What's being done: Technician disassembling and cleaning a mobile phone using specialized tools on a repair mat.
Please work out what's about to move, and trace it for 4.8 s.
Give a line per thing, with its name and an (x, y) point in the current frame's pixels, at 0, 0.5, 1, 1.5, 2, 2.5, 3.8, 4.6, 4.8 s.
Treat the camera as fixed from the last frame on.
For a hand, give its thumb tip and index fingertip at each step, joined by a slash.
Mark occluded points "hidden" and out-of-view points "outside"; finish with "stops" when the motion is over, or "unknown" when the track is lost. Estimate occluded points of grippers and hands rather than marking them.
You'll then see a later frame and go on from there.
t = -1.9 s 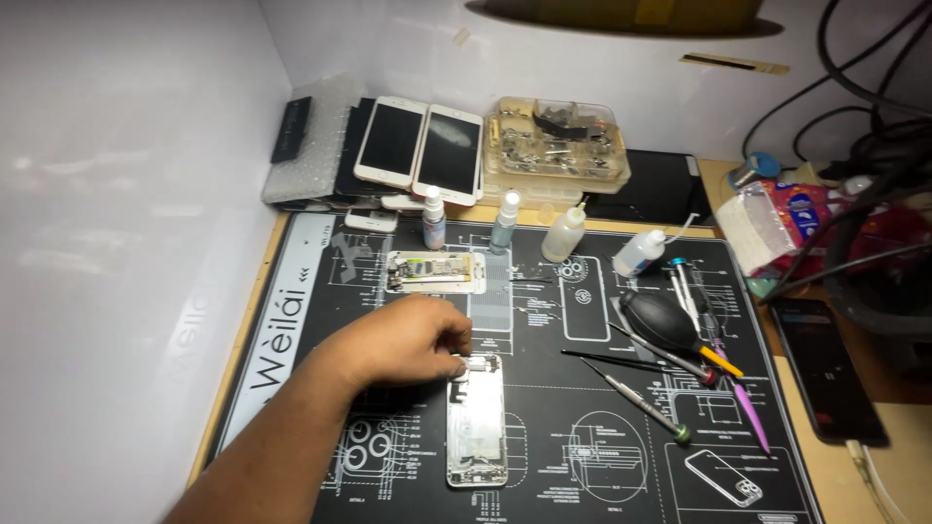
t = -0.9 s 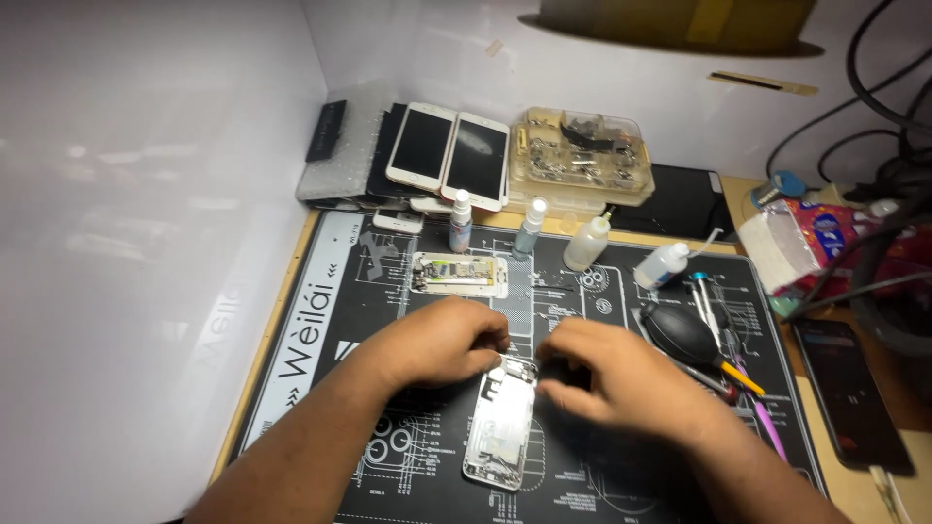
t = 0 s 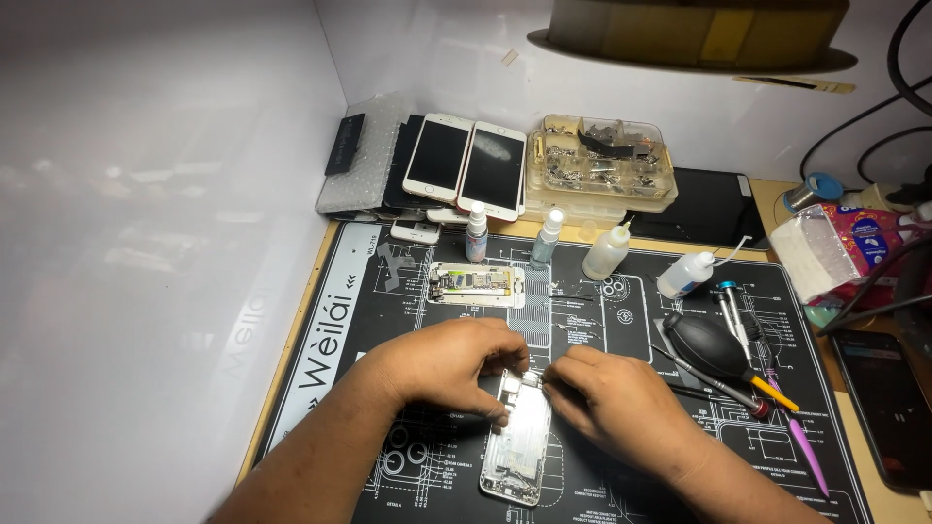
left hand: (503, 421)/(514, 378) (507, 391)/(514, 379) (502, 382)/(516, 367) (514, 368)/(514, 367) (509, 365)/(504, 370) (503, 383)/(504, 371) (497, 372)/(504, 371) (525, 375)/(523, 376) (527, 375)/(526, 371)
right hand: (548, 391)/(566, 390) (545, 397)/(556, 392) (547, 390)/(556, 388) (543, 395)/(544, 381) (525, 414)/(513, 389) (526, 416)/(512, 388) (568, 393)/(551, 371) (667, 400)/(678, 396) (681, 414)/(696, 419)

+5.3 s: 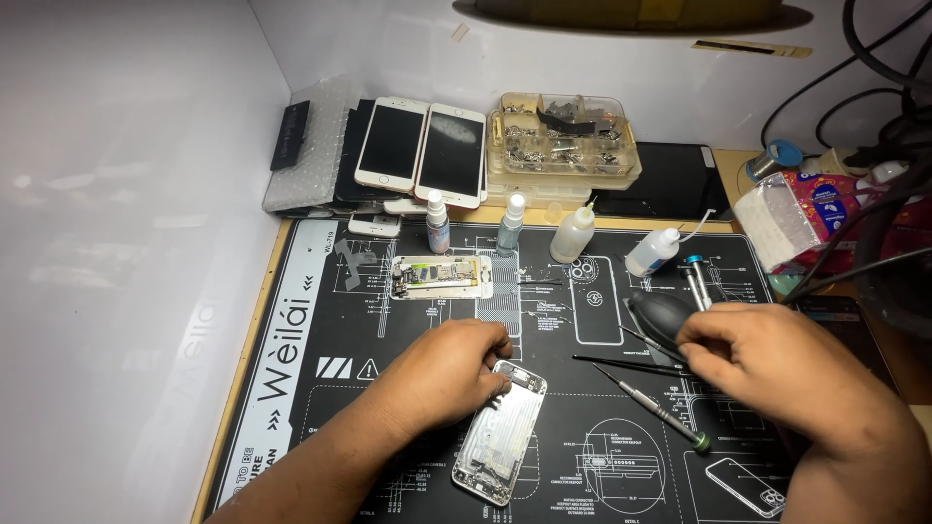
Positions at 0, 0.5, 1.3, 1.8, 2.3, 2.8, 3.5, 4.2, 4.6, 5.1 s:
silver phone rear housing: (499, 432) (499, 434) (515, 415) stops
red-capped precision screwdriver: (648, 342) (651, 345) (661, 299) (610, 298) (593, 331) (551, 346) (566, 342) (662, 282) (616, 315) (617, 353)
black flex cable with metal module: (499, 387) (499, 390) (520, 371) (523, 372) (519, 372) (518, 375) (549, 342) (436, 345) (404, 336) (413, 361)
black rubber air blower with orange nozzle: (663, 317) (687, 299) hidden hidden (674, 313) stops
left hand: (503, 382)/(503, 364) (505, 375)/(503, 368) (523, 359)/(522, 345) (507, 356)/(524, 352) (517, 352)/(524, 347) (503, 348)/(516, 350) (512, 381)/(513, 344) (427, 350)/(443, 341) (400, 349)/(400, 330) (414, 354)/(429, 338)
right hand: (688, 354)/(683, 355) (677, 354)/(680, 373) (665, 311)/(679, 300) (635, 333)/(599, 299) (587, 368)/(572, 356) (543, 384)/(573, 382) (556, 371)/(573, 370) (655, 295)/(637, 268) (612, 324)/(606, 310) (640, 368)/(642, 359)

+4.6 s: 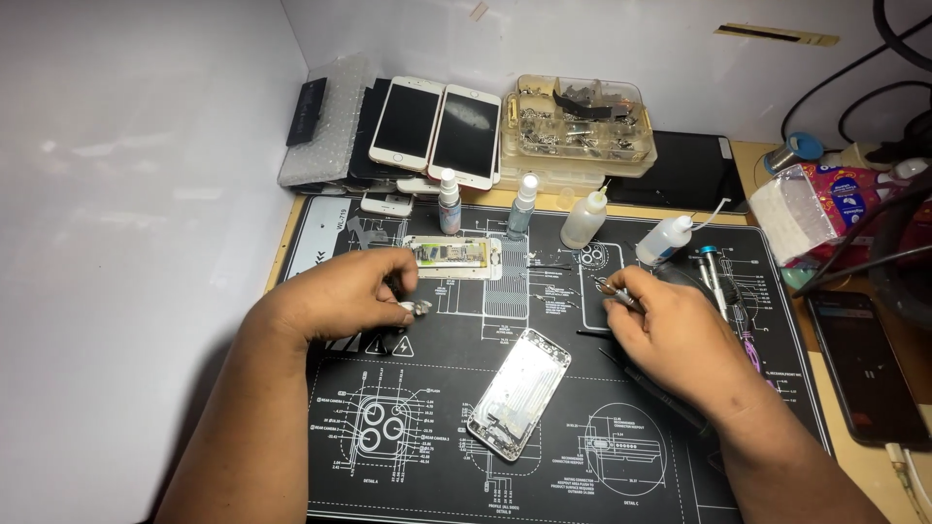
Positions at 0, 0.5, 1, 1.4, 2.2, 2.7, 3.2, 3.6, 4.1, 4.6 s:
red-capped precision screwdriver: (623, 298) (623, 337) (648, 380) (647, 381) (647, 382) (647, 382) (647, 382) hidden hidden hidden
black tweezers: (597, 333) (597, 333) (597, 333) (609, 336) (607, 262) (618, 263) (616, 266) (596, 286) (598, 278) (609, 310)
black flex cable with metal module: (412, 310) (421, 335) (416, 321) hidden hidden hidden hidden (392, 324) stops
left hand: (408, 325)/(408, 307) (421, 330)/(436, 316) (413, 332)/(394, 305) (472, 365)/(473, 357) (472, 339)/(478, 329) (473, 340)/(483, 326) (477, 328)/(482, 316) (542, 339)/(550, 294) (537, 322)/(538, 292) (510, 295)/(519, 263)
right hand: (619, 309)/(613, 295) (646, 354)/(648, 346) (663, 388)/(676, 382) (636, 351)/(646, 348) (602, 278)/(614, 259) (615, 277)/(625, 259) (613, 277)/(620, 264) (604, 289)/(614, 273) (605, 283)/(613, 272) (594, 328)/(603, 309)

